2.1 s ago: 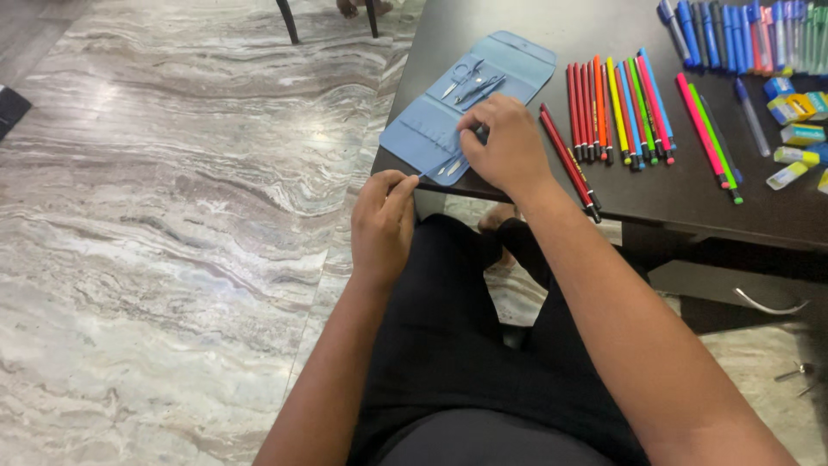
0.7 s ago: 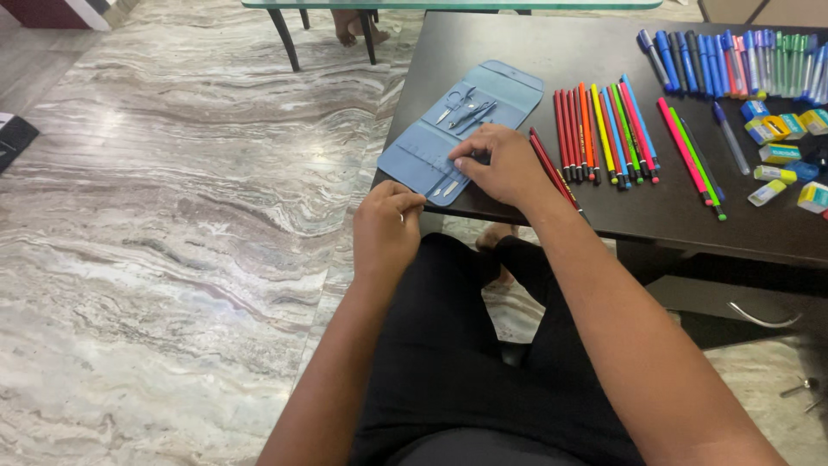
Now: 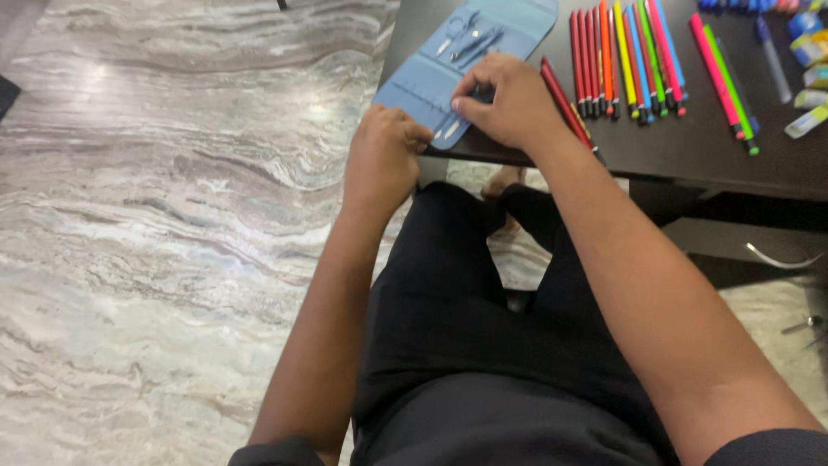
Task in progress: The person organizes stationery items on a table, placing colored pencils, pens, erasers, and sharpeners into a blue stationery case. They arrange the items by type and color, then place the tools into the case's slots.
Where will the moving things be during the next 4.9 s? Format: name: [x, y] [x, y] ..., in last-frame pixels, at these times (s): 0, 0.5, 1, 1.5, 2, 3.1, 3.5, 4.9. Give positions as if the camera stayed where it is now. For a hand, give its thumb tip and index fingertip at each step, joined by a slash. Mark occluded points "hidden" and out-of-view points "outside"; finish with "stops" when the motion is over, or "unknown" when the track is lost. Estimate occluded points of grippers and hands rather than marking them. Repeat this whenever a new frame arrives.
left hand: [417, 145]/[429, 140] [424, 143]/[426, 133] [426, 135]/[432, 124] [433, 131]/[428, 118] [434, 123]/[430, 111] [443, 108]/[434, 99] [444, 81]/[426, 71] [350, 40]/[359, 33]
right hand: [456, 106]/[463, 99] [456, 99]/[464, 94] [463, 93]/[464, 86] [465, 95]/[462, 88] [470, 92]/[474, 86] outside outside unknown

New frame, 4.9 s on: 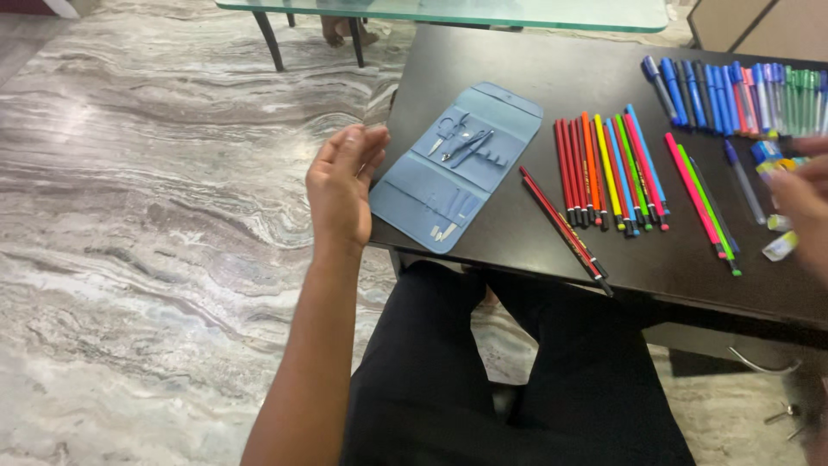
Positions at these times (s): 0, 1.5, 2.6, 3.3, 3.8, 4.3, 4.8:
slim blue-handled manicure tool: hidden [458, 169] [436, 223] [440, 220] [442, 218] [444, 209] [448, 202]
left hand: [352, 137]/[361, 127] [430, 212]/[431, 182] [426, 203]/[428, 183] [434, 209]/[442, 190] stops

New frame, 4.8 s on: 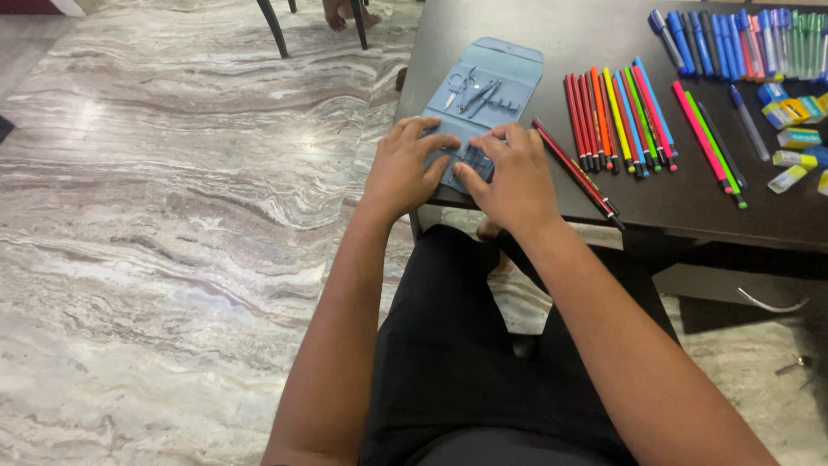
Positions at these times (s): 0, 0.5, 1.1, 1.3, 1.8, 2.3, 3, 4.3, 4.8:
left hand: [446, 160]/[454, 143] [443, 162]/[453, 147] [450, 164]/[461, 142] [457, 164]/[467, 144] [462, 155]/[462, 147] [459, 147]/[465, 139] [438, 154]/[461, 139] [437, 153]/[461, 141] [445, 155]/[470, 145]
right hand: [457, 173]/[475, 141] [456, 176]/[477, 139] [481, 232]/[492, 175] [562, 237]/[568, 210] outside outside outside outside outside

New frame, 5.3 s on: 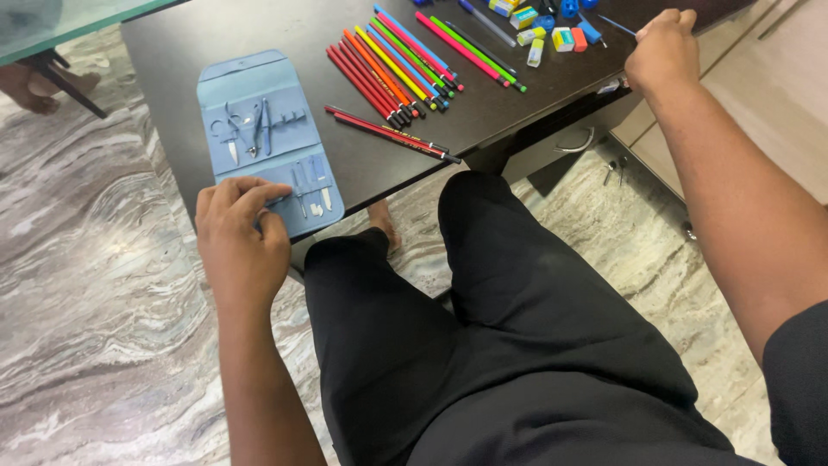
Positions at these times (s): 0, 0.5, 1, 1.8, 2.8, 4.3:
left hand: [265, 216]/[285, 193] [267, 218]/[285, 194] [267, 221]/[285, 196] [259, 228]/[277, 204] [269, 236]/[287, 211] [266, 237]/[282, 215]
right hand: [634, 66]/[653, 34] [638, 62]/[658, 34] [642, 45]/[654, 35] [642, 70]/[640, 49] [623, 49]/[621, 35] unknown

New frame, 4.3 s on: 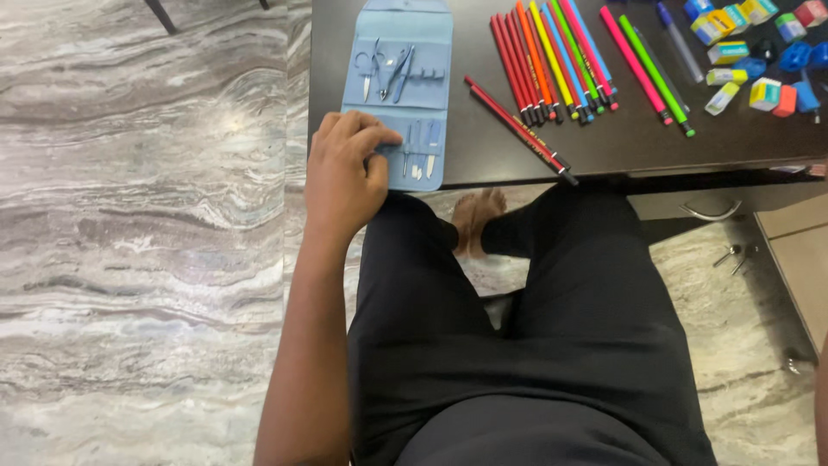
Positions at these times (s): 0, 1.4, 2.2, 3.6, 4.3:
thin blue manicure pick: hidden [404, 111] [389, 128] [419, 63] [400, 115]
red pencil with black end: [523, 136] [523, 136] [523, 136] [501, 121] [511, 140]
left hand: [372, 159]/[393, 145] [357, 157]/[366, 138] [365, 153]/[365, 135] [542, 179]/[495, 129] [377, 154]/[350, 119]

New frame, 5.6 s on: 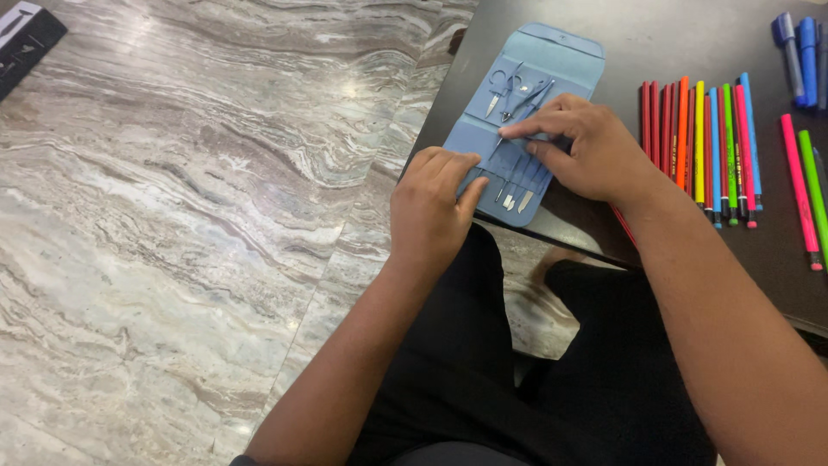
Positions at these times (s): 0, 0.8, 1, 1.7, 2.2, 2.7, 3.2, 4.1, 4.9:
thin blue manicure pick: [492, 154] [488, 155] [486, 158] [480, 168] stops
left hand: [483, 181]/[476, 156] [491, 188]/[479, 167] [489, 190]/[478, 168] [489, 199]/[479, 172] [487, 198]/[475, 173] [483, 201]/[470, 171] [486, 201]/[473, 167] [489, 196]/[486, 166] [469, 169]/[463, 165]
right hand: [531, 150]/[505, 134] [529, 149]/[504, 145] [531, 148]/[513, 133] [556, 116]/[547, 109] [574, 109]/[566, 102] [594, 91]/[586, 83] [670, 193]/[670, 183] [754, 212]/[774, 175] outside

